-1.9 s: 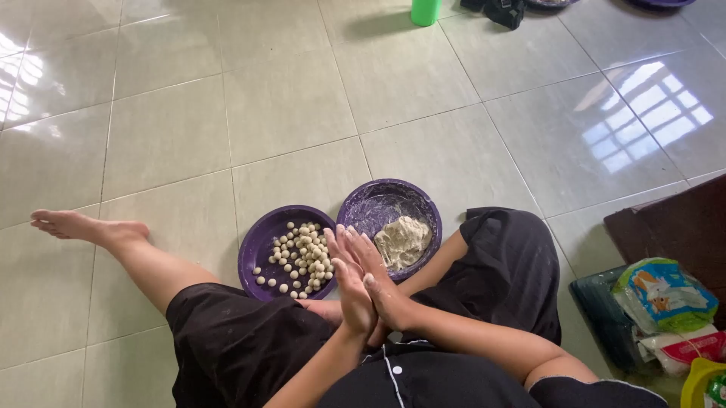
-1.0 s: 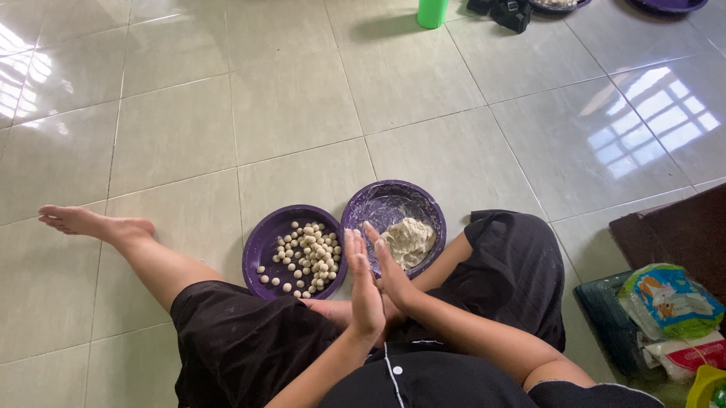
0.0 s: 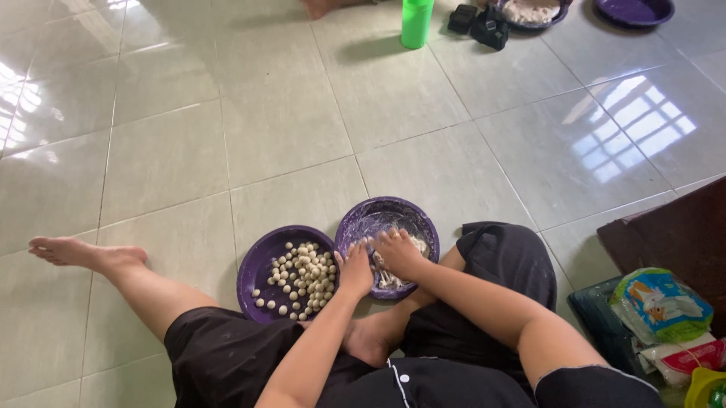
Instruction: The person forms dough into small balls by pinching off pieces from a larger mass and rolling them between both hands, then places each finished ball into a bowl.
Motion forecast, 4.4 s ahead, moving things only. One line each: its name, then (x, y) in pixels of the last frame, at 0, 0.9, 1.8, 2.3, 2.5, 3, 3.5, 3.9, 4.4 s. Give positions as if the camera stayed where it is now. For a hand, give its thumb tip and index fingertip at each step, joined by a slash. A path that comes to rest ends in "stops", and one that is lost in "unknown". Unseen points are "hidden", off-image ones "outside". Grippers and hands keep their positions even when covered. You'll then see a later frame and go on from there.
small dough piece: hidden hidden (379, 252) (379, 262) (373, 260) (373, 269) (382, 261) (384, 254) (370, 241)
left hand: (370, 266)/(364, 241) (378, 260)/(376, 266) (385, 256)/(379, 253) (373, 262)/(374, 258) (371, 264)/(369, 261) (379, 271)/(369, 258) (382, 263)/(378, 241) (368, 249)/(364, 236) (366, 246)/(363, 237)
right hand: (379, 263)/(375, 243) (389, 258)/(389, 256) (386, 262)/(383, 254) (382, 263)/(385, 255) (375, 280)/(373, 258) (382, 278)/(380, 273) (394, 261)/(393, 255) (387, 256)/(385, 255) (371, 269)/(369, 263)

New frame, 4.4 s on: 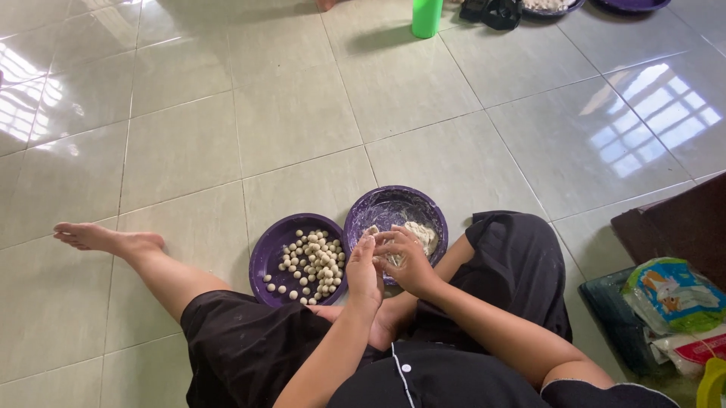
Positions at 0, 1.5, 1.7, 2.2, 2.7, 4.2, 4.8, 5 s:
left hand: (369, 239)/(367, 230) (378, 241)/(377, 220) (358, 239)/(355, 215) (349, 241)/(349, 215) (356, 240)/(363, 214) (368, 250)/(365, 223) (362, 253)/(372, 229) (356, 254)/(363, 229)
right hand: (374, 262)/(372, 256) (388, 228)/(383, 196) (382, 243)/(378, 209) (381, 246)/(375, 211) (388, 239)/(377, 202) (389, 243)/(361, 207) (384, 245)/(372, 214) (394, 240)/(372, 202)

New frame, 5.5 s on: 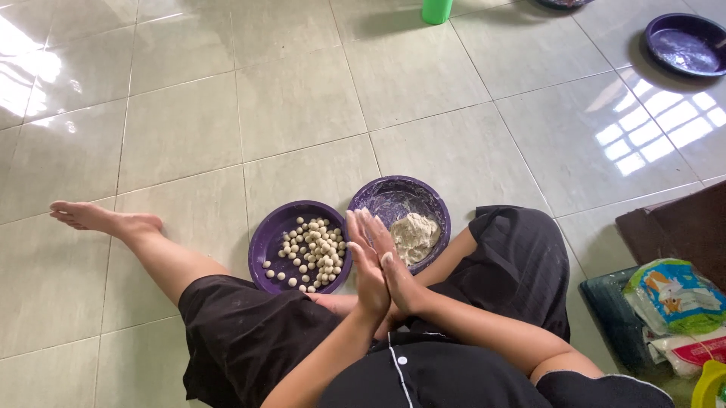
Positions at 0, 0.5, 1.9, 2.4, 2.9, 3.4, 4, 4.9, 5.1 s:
right hand: (401, 227)/(384, 196) (384, 246)/(370, 216) (396, 223)/(383, 194) (397, 223)/(384, 195) (384, 235)/(377, 204) (386, 241)/(378, 210) (388, 238)/(379, 225) (395, 230)/(391, 219) (397, 241)/(396, 235)

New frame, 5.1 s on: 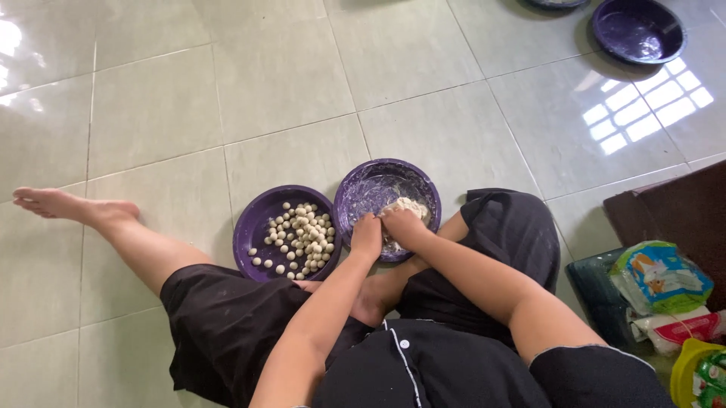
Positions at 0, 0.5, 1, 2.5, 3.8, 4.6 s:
small dough piece: hidden hidden (381, 226) (357, 242) hidden hidden
left hand: (377, 226)/(376, 227) (376, 224)/(377, 232) (384, 230)/(382, 228) (343, 210)/(354, 197) (349, 207)/(358, 194) (373, 219)/(376, 199)
right hand: (389, 228)/(389, 222) (391, 224)/(390, 223) (390, 230)/(392, 228) (361, 251)/(351, 233) (380, 213)/(375, 181) (379, 211)/(368, 178)

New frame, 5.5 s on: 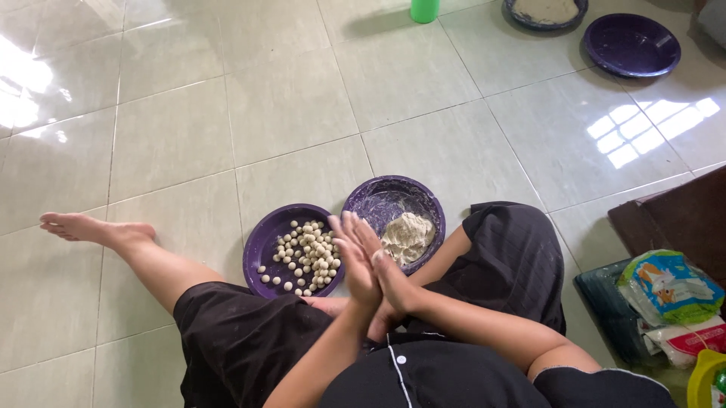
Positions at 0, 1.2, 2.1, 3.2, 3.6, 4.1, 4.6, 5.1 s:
left hand: (331, 242)/(327, 216) (360, 247)/(390, 228) (349, 250)/(341, 217) (377, 253)/(359, 225) (369, 249)/(354, 223) (368, 241)/(359, 218) (362, 248)/(363, 225) (352, 243)/(347, 218)
right hand: (382, 232)/(370, 206) (386, 233)/(361, 201) (398, 224)/(377, 195) (388, 224)/(378, 197) unknown

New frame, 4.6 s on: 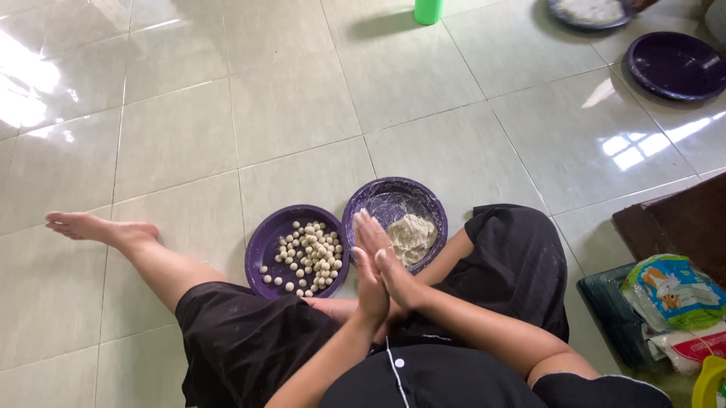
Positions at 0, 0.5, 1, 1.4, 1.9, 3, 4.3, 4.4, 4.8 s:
left hand: (365, 248)/(366, 225) (355, 243)/(351, 217) (371, 241)/(376, 220) (356, 239)/(380, 235) (363, 247)/(385, 224) (345, 234)/(356, 232) (394, 257)/(385, 253) (393, 259)/(386, 252) (387, 252)/(385, 254)
right hand: (380, 249)/(363, 210) (378, 266)/(363, 215) (375, 251)/(369, 209) (380, 244)/(364, 208) (389, 224)/(378, 195) (369, 234)/(359, 238) (401, 245)/(401, 248) (401, 245)/(401, 247) (396, 249)/(397, 249)

